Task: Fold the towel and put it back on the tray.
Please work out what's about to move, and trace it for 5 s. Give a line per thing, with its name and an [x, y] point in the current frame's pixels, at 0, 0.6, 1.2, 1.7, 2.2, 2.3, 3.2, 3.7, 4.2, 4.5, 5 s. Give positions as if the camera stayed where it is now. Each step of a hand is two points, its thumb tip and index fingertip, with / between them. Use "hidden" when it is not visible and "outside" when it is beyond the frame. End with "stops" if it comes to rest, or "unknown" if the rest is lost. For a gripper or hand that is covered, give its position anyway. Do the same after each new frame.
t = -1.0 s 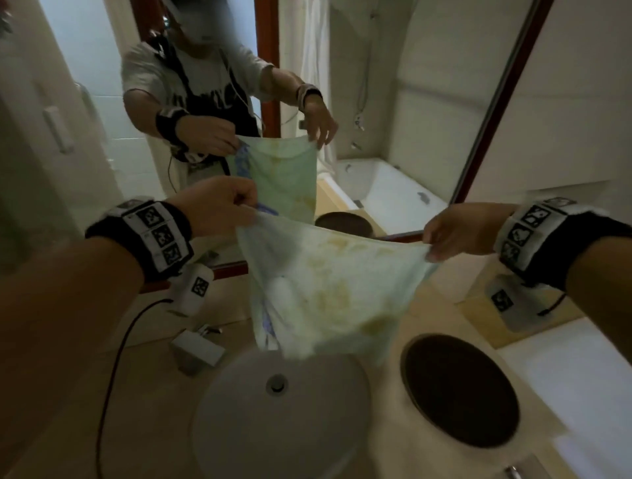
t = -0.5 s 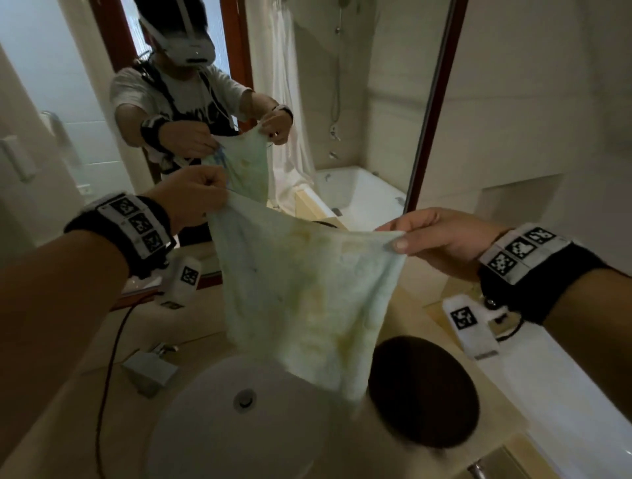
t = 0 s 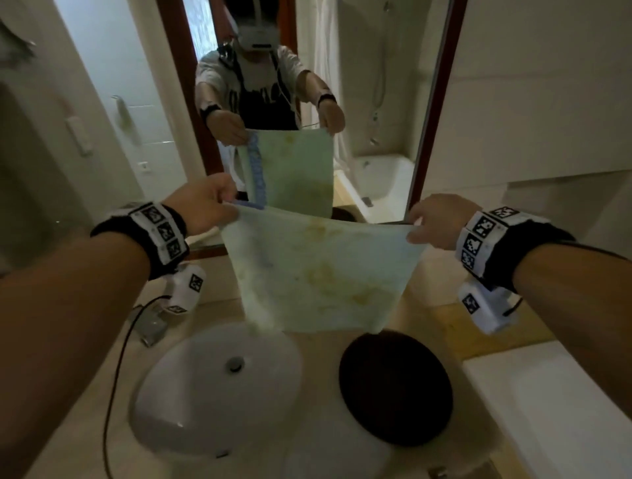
stained pale green towel: [321, 272] [329, 256] [340, 322] [340, 311] [338, 321] [339, 321] [330, 300] [328, 301] [293, 303] [298, 306] [300, 306]
left hand: [237, 214]/[226, 205] [259, 212]/[257, 211] [283, 341]/[281, 340] [289, 296]/[285, 297] [292, 310]/[280, 323] [299, 318]/[291, 331] [281, 298]/[267, 298] [303, 290]/[304, 298] [287, 298]/[279, 304] [283, 301]/[273, 302] [281, 306]/[273, 306]
right hand: [407, 233]/[413, 224] [399, 202]/[398, 205] [407, 319]/[413, 324] [391, 281]/[386, 279] [384, 308]/[395, 306] [382, 309]/[393, 308] [379, 281]/[388, 285] [364, 295]/[373, 297] [292, 290]/[295, 295] [313, 302]/[330, 301] [319, 313]/[326, 316]

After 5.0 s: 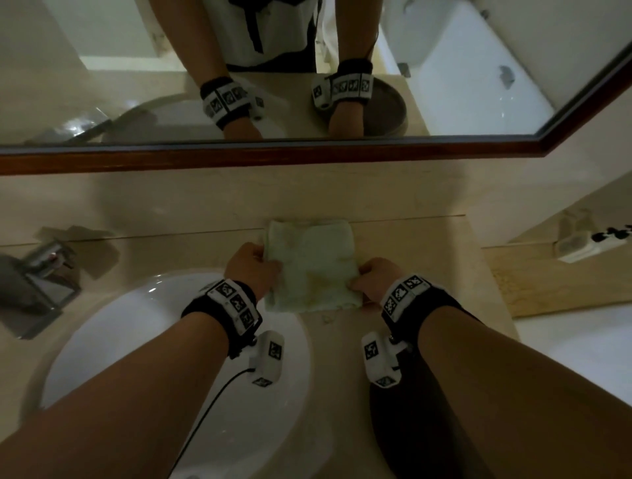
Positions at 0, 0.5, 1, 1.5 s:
stained pale green towel: [312, 266] [317, 273] [448, 356] [466, 426]
left hand: [280, 263]/[266, 257] [298, 282]/[283, 289] [427, 371]/[417, 344] [428, 417]/[419, 406]
right hand: [343, 283]/[353, 286] [352, 282]/[353, 286] [503, 368]/[486, 352] [522, 458]/[517, 442]

